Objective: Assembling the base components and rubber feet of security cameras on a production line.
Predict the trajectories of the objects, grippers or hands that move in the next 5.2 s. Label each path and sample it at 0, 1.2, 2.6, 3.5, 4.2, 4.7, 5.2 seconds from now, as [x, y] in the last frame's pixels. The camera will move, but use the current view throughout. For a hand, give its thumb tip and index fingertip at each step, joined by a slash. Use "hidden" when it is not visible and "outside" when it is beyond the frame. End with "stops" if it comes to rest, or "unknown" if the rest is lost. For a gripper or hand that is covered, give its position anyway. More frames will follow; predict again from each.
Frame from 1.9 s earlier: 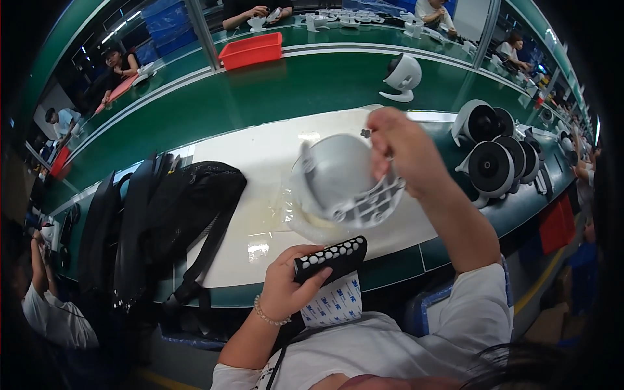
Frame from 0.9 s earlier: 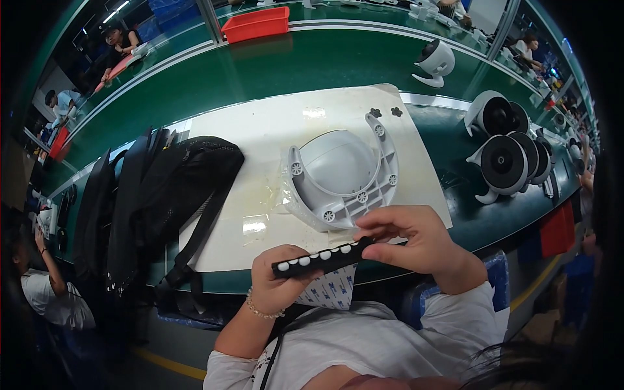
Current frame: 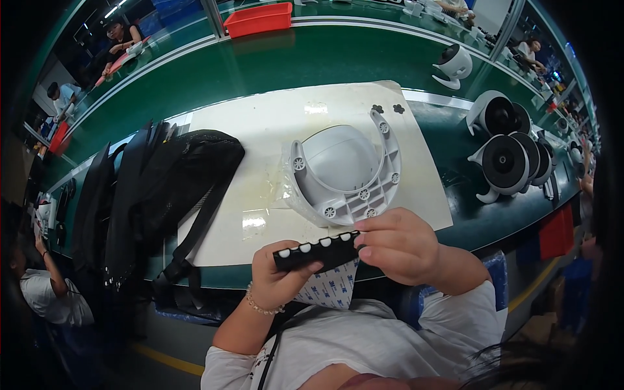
black sheet of adhesive rubber feet: [320, 255] [323, 257] [340, 258] [348, 254] [347, 255] [345, 253] [339, 252]
round black rubber foot: hidden hidden [388, 100] [309, 174] [308, 163] stops
round black rubber foot: hidden hidden [401, 70] [309, 111] [329, 187] [336, 216] [333, 213]
left hand: [321, 263]/[309, 258] [325, 264]/[319, 261] [327, 260]/[330, 249] [329, 263]/[336, 244] [331, 268]/[338, 243] [334, 258]/[338, 243] [335, 256]/[331, 241]
right hand: [363, 257]/[360, 251] [355, 259]/[362, 261] [396, 139]/[398, 72] [322, 177]/[309, 105] [347, 206]/[334, 182] [350, 222]/[346, 213] [360, 243]/[354, 224]

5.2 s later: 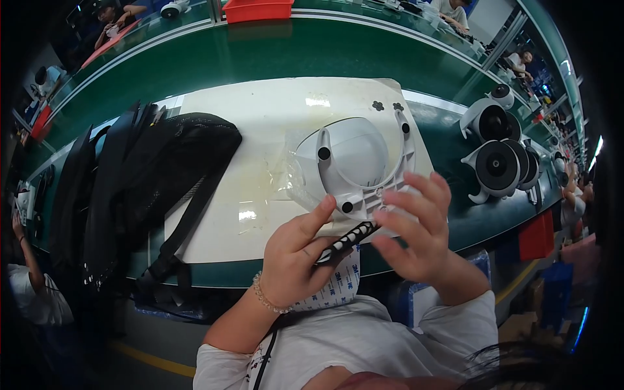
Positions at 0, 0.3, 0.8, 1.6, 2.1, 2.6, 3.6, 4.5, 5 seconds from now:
round black rubber foot: hidden hidden [351, 251] [394, 166] [398, 189] [413, 184] hidden hidden [404, 183]
left hand: [339, 250]/[337, 235] [331, 253]/[332, 238] [332, 254]/[326, 246] [338, 251]/[322, 248] [338, 248]/[318, 248] [336, 249]/[320, 245] [336, 248]/[323, 241] [339, 256]/[322, 250] [337, 250]/[325, 243]
right hand: [371, 237]/[367, 218] [350, 258]/[345, 249] [356, 262]/[355, 258] [387, 197]/[395, 169] [404, 216]/[393, 195] [410, 194]/[417, 179] [409, 202]/[403, 181] [376, 233]/[384, 224] [379, 219]/[379, 211]

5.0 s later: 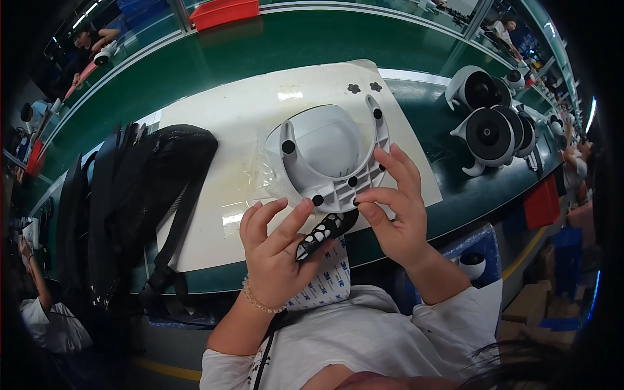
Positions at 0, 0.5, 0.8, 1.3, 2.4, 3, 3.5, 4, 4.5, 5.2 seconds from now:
white security camera with curved base: [328, 155] [328, 155] [328, 155] [329, 155] [426, 34] stops
white security camera with curved base: [487, 136] [487, 136] [487, 136] [487, 136] [487, 136] [484, 149] [354, 134] [323, 145] stops
black sheet of adhesive rubber feet: [326, 237] [324, 235] [324, 234] [325, 235] [324, 243] [318, 235] [323, 243] [305, 250] [307, 250] [305, 243]
left hand: [324, 243]/[309, 238] [325, 240]/[314, 229] [323, 239]/[310, 228] [323, 241]/[308, 235] [314, 257]/[306, 245] [313, 246]/[307, 234] [318, 256]/[316, 235] [316, 257]/[313, 234] [322, 255]/[311, 243] [310, 249]/[307, 242]
right hand: [360, 208]/[361, 199] [360, 209]/[360, 197] [367, 206]/[362, 193] [380, 153]/[379, 115] [439, 159]/[437, 145] [460, 195]/[468, 188] [413, 79]/[393, 91] [337, 254]/[334, 235] [331, 248]/[330, 234] [329, 246]/[340, 237]

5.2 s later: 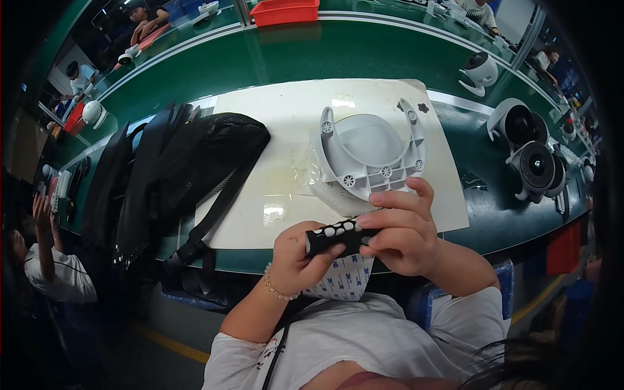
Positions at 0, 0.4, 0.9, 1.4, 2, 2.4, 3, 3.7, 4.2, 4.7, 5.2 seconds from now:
white security camera with curved base: [369, 154] [369, 154] [369, 154] [369, 154] [369, 154] [369, 154] [372, 155] [370, 160] [371, 161] [365, 163] [354, 161]
black sheet of adhesive rubber feet: [337, 240] [334, 242] [333, 248] [349, 251] [346, 247] [343, 243] [363, 235] [365, 235] [366, 235] stops
round black rubber foot: hidden hidden hidden [394, 228] [381, 246] [419, 205] [422, 83] [403, 91] [374, 109] [342, 131] [333, 134]
round black rubber foot: hidden [361, 231] [397, 221] [431, 210] [397, 270] [453, 208] [439, 54] [406, 72] [401, 111] [333, 75] [326, 99]
left hand: [340, 248]/[339, 240] [346, 252]/[332, 250] [346, 254]/[336, 248] [349, 258]/[341, 241] [342, 254]/[334, 246] [339, 254]/[328, 243] [354, 243]/[354, 228] [351, 244]/[348, 233] [345, 253]/[351, 235] stops
right hand: [359, 246]/[371, 239] [359, 246]/[363, 240] [352, 256]/[338, 254] [374, 260]/[427, 210] [374, 264]/[384, 275] [392, 242]/[453, 208] [427, 118]/[442, 62] [427, 128]/[407, 81] [432, 159]/[411, 125] [357, 133]/[345, 77] [361, 140]/[339, 105]

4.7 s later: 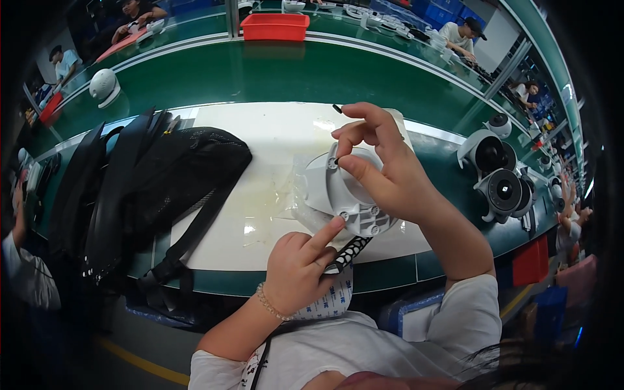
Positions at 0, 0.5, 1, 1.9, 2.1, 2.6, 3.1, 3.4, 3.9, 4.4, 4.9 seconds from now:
black sheet of adhesive rubber feet: [346, 256] [349, 255] [348, 253] [338, 259] [334, 270] [335, 268] [347, 269] [343, 259] [325, 258] [324, 269] [328, 265]
round black rubber foot: [337, 108] [329, 132] [342, 215] [343, 220] stops
round black rubber foot: hidden hidden hidden hidden hidden hidden hidden hidden [368, 265] [374, 261] [381, 257]
left hand: [325, 271]/[327, 259] [325, 272]/[326, 260] [327, 266]/[335, 248] [331, 264]/[324, 254] [330, 280]/[328, 267] [331, 283]/[322, 273] [346, 287]/[331, 275] [344, 275]/[330, 261] [325, 264]/[322, 258] [328, 279]/[320, 271] [329, 277]/[318, 274]
right hand: [348, 163]/[344, 110] [350, 170]/[338, 138] [353, 213]/[356, 207] [379, 215]/[387, 188] [363, 288]/[371, 260] [363, 275]/[368, 241] [382, 272]/[394, 263] [378, 261]/[389, 256] [358, 265]/[368, 267] [353, 267]/[369, 264] [352, 267]/[376, 265]

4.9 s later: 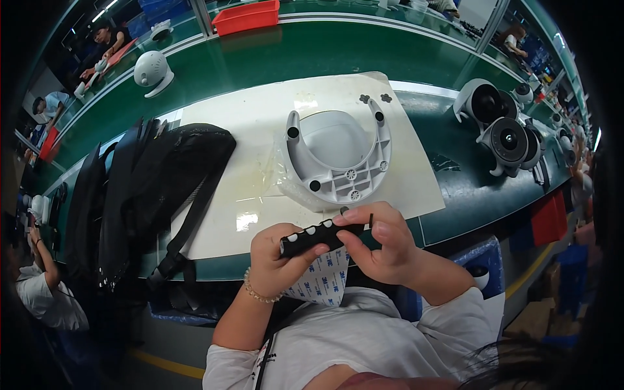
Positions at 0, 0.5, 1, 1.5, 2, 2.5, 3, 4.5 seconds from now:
white security camera with curved base: [336, 154] [336, 154] [335, 154] [336, 154] [337, 154] [337, 153] [336, 154] [352, 63]
black sheet of adhesive rubber feet: [318, 237] [327, 232] [333, 227] [332, 226] [332, 225] [333, 223] [333, 224] [336, 241]
round black rubber foot: [379, 116] [379, 116] [379, 116] [379, 116] [379, 116] [379, 116] [379, 116] [380, 38]
round black rubber foot: [293, 132] [293, 132] [293, 132] [293, 132] [293, 132] [293, 132] [293, 132] [316, 39]
round black rubber foot: [315, 185] [315, 185] [315, 185] [315, 185] [315, 185] [315, 185] [315, 185] [326, 72]
round black rubber foot: hidden hidden [354, 177] [352, 175] [352, 175] [352, 175] [352, 175] [354, 73]
round black rubber foot: [344, 211] [382, 163] [351, 159] [395, 166] [384, 167] [383, 167] [385, 167] [380, 72]
round black rubber foot: [371, 221] [414, 142] [369, 165] [395, 149] [414, 137] [401, 164] [357, 196] [356, 87]
left hand: [325, 250]/[313, 248] [330, 248]/[316, 238] [332, 234]/[318, 224] [330, 233]/[316, 224] [328, 233]/[313, 228] [328, 230]/[315, 225] [329, 230]/[316, 227] [330, 253]/[322, 237]
right hand: [345, 237]/[359, 230] [367, 205]/[388, 150] [361, 193]/[354, 170] [401, 166]/[423, 125] [392, 172]/[411, 135] [391, 193]/[398, 171] [358, 200]/[358, 192] [374, 54]/[372, 56]

